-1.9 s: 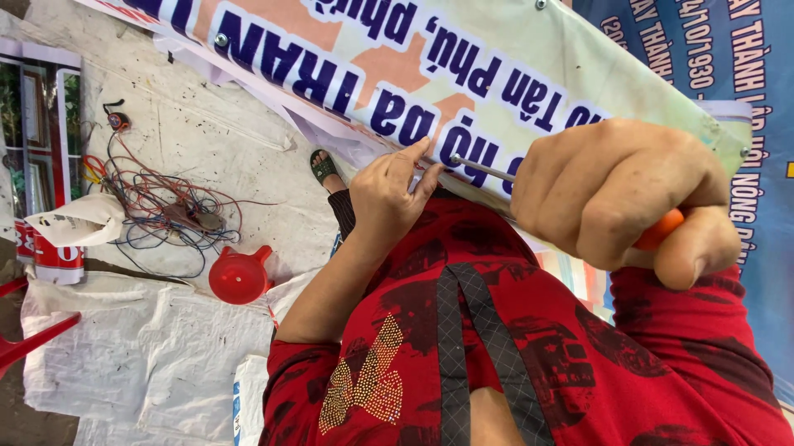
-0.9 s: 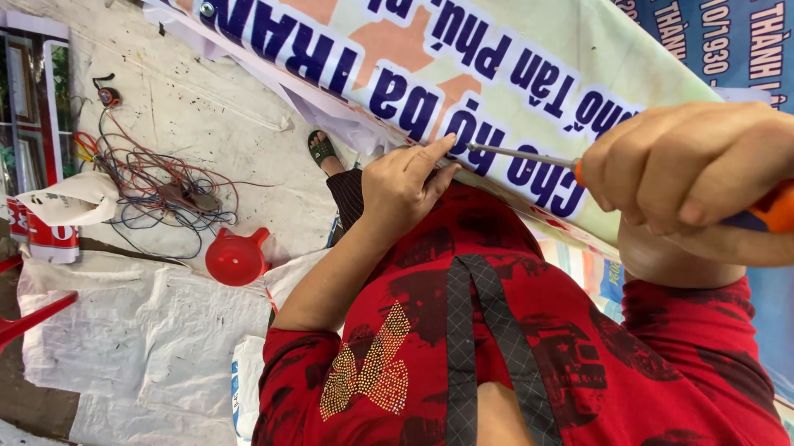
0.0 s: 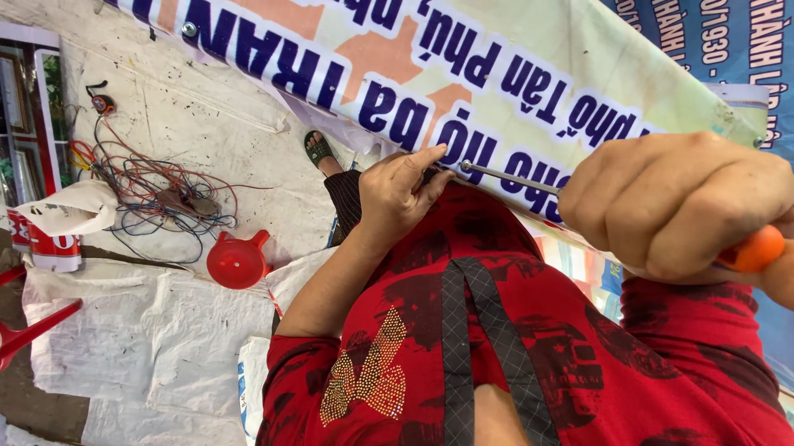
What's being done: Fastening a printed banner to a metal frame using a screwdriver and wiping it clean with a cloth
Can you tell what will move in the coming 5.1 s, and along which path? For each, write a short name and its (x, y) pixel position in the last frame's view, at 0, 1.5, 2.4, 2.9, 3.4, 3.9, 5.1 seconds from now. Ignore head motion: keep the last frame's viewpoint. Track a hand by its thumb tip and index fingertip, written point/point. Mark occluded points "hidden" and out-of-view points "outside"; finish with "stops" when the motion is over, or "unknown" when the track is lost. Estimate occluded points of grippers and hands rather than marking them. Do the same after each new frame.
orange and blue screwdriver: (627, 208) (594, 179) (590, 182) (616, 171) (611, 203) (594, 210) (645, 199)
small silver screw: (465, 165) (466, 164) (463, 170) (480, 172) (480, 175) (476, 177) (530, 181)
left hand: (450, 169)/(439, 145) (454, 168)/(438, 141) (455, 173)/(443, 144) (459, 176)/(445, 147) (460, 180)/(447, 151) (462, 179)/(444, 149) (469, 186)/(452, 159)
right hand: (730, 268)/(682, 279) (664, 230)/(671, 166) (702, 198)/(660, 217) (718, 202)/(725, 206) (696, 248)/(705, 273) (700, 296)/(713, 286) (793, 246)/(734, 197)

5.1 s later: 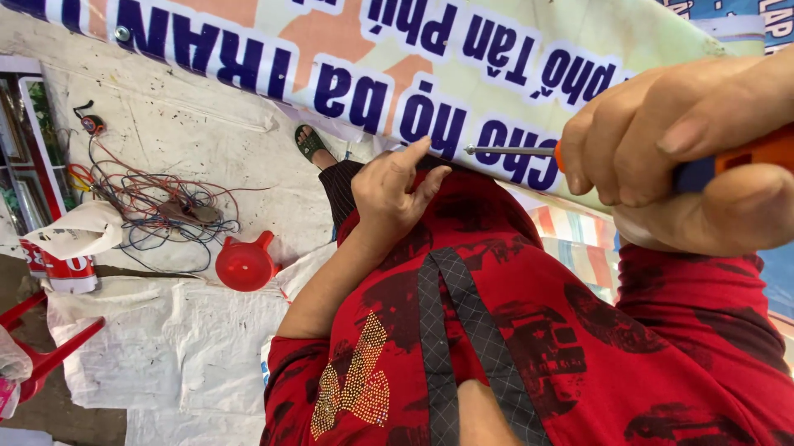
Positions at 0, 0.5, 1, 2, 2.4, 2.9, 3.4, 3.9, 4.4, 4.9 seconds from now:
orange and blue screwdriver: (595, 156) (608, 179) (599, 175) (601, 181) (577, 199) (592, 222) (673, 189) (627, 156) (545, 178) (600, 208)
small silver screw: (470, 150) (477, 157) (477, 162) (500, 161) (520, 164) (544, 197) hidden hidden hidden hidden
left hand: (445, 164)/(422, 136) (462, 166)/(452, 147) (463, 166)/(452, 148) (462, 167)/(463, 151) (455, 168)/(462, 159) (451, 163)/(458, 155) (451, 147)/(462, 140) (456, 143)/(464, 130) (483, 176)/(494, 158) (372, 182)/(380, 175)
right hand: (761, 192)/(694, 141) (672, 227)/(664, 246) (670, 237)/(680, 129) (746, 240)/(715, 247) (709, 343)/(665, 332) (590, 231)/(609, 176) (642, 209)/(774, 150) (646, 155)/(767, 116) (562, 119)/(594, 104) (663, 172)/(660, 166)

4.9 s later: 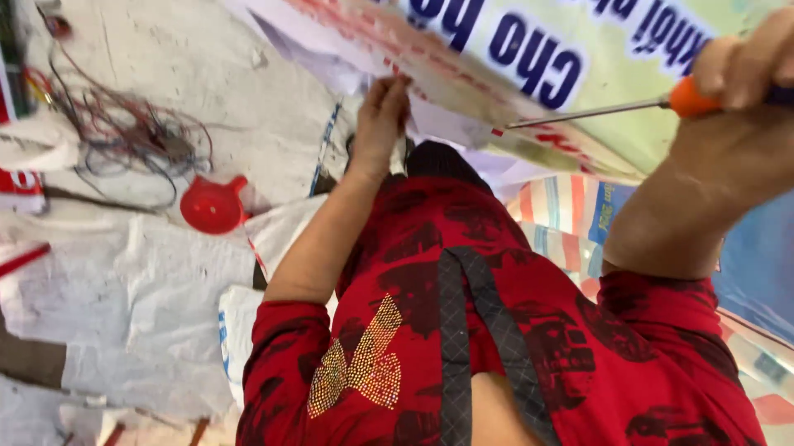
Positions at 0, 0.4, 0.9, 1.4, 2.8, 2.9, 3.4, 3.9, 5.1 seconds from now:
orange and blue screwdriver: (682, 99) (584, 129) (468, 172) (425, 188) hidden hidden hidden (303, 70) hidden
left hand: (397, 90)/(406, 83) (299, 170)/(301, 157) (304, 195)/(298, 203) (245, 228)/(238, 233) (322, 127)/(325, 134) (322, 123)/(324, 131) (311, 119)/(315, 126) (281, 70)/(291, 68) (160, 106)/(152, 103)
right hand: (783, 43)/(768, 47) (539, 148)/(550, 124) (413, 164)/(432, 162) (395, 188)/(398, 193) (450, 113)/(453, 112) (453, 108)/(455, 110) (438, 98)/(442, 98) (301, 74)/(299, 67) (361, 27)/(365, 17)

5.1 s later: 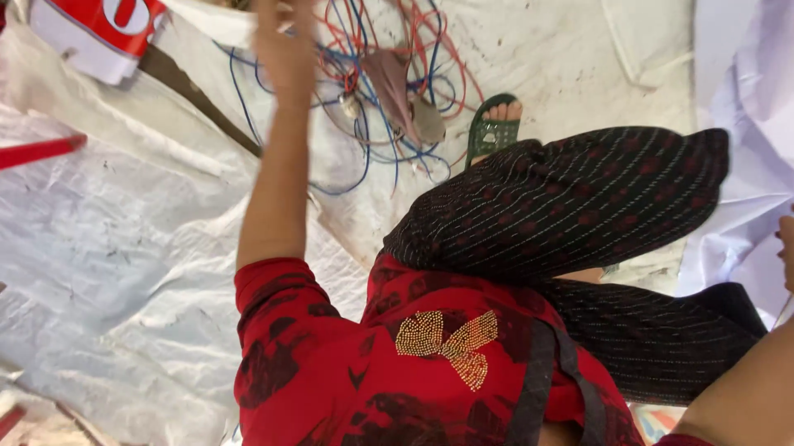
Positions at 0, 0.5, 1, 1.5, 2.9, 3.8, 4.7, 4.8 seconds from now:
large mauve cloth: (391, 87) (397, 59) (420, 110) (492, 98) outside hidden hidden hidden
small grey cloth: (427, 121) (427, 121) (502, 132) outside hidden hidden hidden hidden
left hand: (302, 16)/outside (422, 97)/(418, 88) (401, 115)/(399, 95) (458, 103)/(467, 75) outside unknown

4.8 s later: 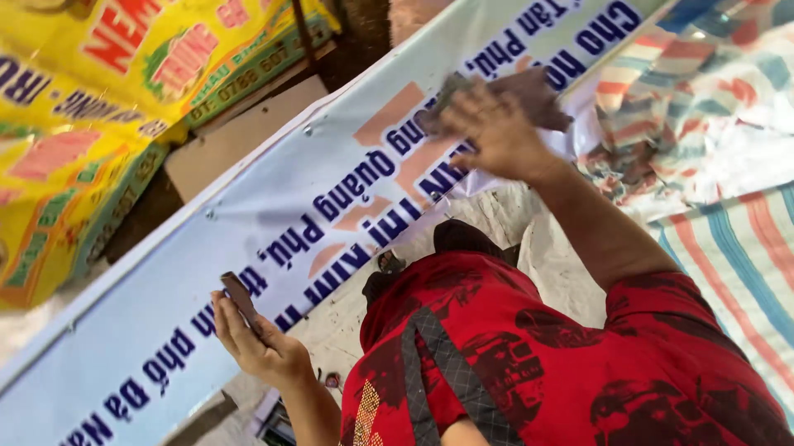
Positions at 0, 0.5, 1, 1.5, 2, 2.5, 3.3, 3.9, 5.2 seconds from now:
large mauve cloth: (502, 102) (456, 149) (614, 49) (635, 62) (392, 277) (330, 293) (330, 299) (322, 302) (332, 279)
small grey cloth: (241, 300) (299, 275) (433, 223) (507, 125) (490, 128) (499, 85) (448, 63) (506, 1) (494, 124)
left hand: (254, 320)/(227, 299) (321, 296)/(294, 274) (426, 228)/(425, 221) (509, 143)/(480, 83) (381, 266)/(366, 250) (409, 259)/(375, 268) (391, 274)/(361, 266) (387, 277)/(357, 270) (400, 254)/(353, 242)
right hand: (454, 172)/(445, 121) (438, 236)/(409, 188) (554, 109)/(566, 55) (620, 93)/(606, 81) (500, 184)/(475, 139) (541, 81)/(527, 65) (448, 77)/(442, 49) (511, 30)/(494, 6) (526, 156)/(499, 141)

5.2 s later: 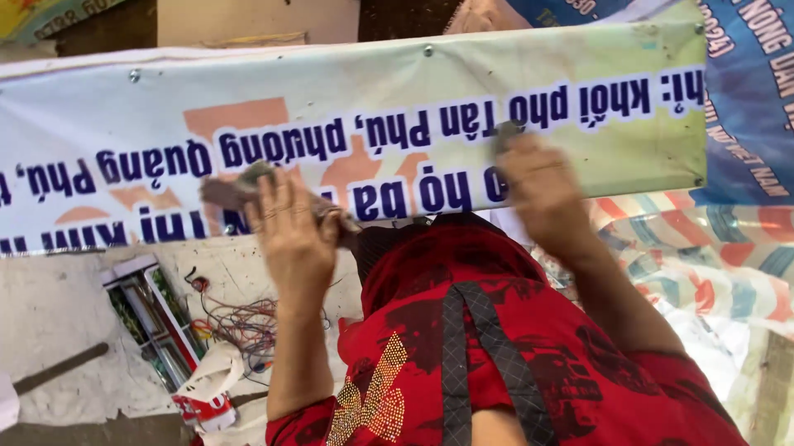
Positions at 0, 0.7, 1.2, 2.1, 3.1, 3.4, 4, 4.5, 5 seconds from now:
large mauve cloth: (267, 198) (304, 178) (243, 86) (656, 88) (604, 122) (537, 126) (524, 79) (559, 114) (536, 128)
small grey cloth: (509, 142) (448, 169) (670, 102) (716, 115) (698, 118) (668, 114) (385, 125) (476, 164) (341, 179)
left hand: (348, 212)/(310, 175) (353, 183)/(327, 154) (301, 85)/(264, 47) (657, 132)/(671, 109) (619, 170)/(637, 129) (556, 149)/(567, 88) (383, 151)/(372, 113) (458, 224)/(462, 174) (344, 214)/(341, 187)
right hand: (517, 190)/(503, 161) (479, 197)/(460, 173) (664, 129)/(676, 100) (673, 147)/(721, 129) (677, 157)/(710, 130) (652, 153)/(678, 116) (471, 188)/(481, 118) (506, 204)/(531, 139) (478, 211)/(502, 146)

